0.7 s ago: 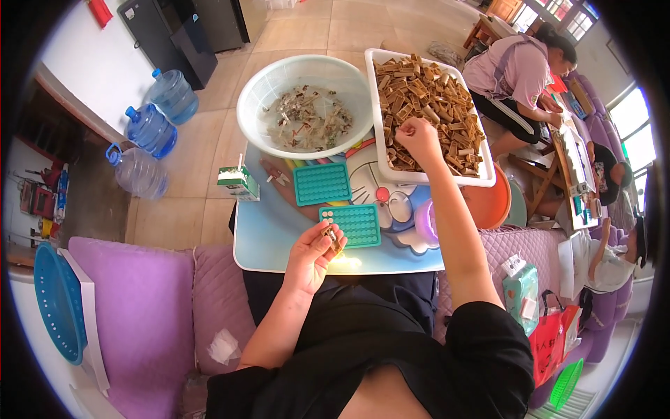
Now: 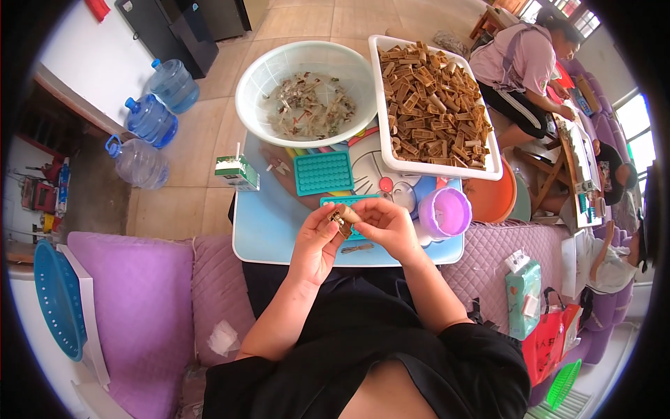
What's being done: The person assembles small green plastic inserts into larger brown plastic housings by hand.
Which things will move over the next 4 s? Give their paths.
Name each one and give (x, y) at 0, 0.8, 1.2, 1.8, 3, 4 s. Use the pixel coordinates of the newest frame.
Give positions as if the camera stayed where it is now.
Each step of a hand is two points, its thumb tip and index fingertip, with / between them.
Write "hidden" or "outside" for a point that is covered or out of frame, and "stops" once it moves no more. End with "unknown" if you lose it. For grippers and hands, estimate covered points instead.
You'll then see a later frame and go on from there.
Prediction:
brown plastic housing with insert: (338, 220) (343, 226) (341, 224) (345, 231) (347, 239) (376, 274)
brown plastic housing piece: (351, 215) (345, 223) (342, 221) (346, 228) (350, 238) (379, 272)
left hand: (332, 225)/(330, 206) (351, 233)/(347, 209) (348, 229)/(348, 208) (356, 239)/(354, 221) (345, 248)/(346, 226) (379, 285)/(388, 269)
right hand: (359, 227)/(356, 205) (349, 238)/(353, 225) (347, 243)/(348, 229) (360, 243)/(361, 215) (365, 242)/(360, 227) (407, 251)/(344, 252)

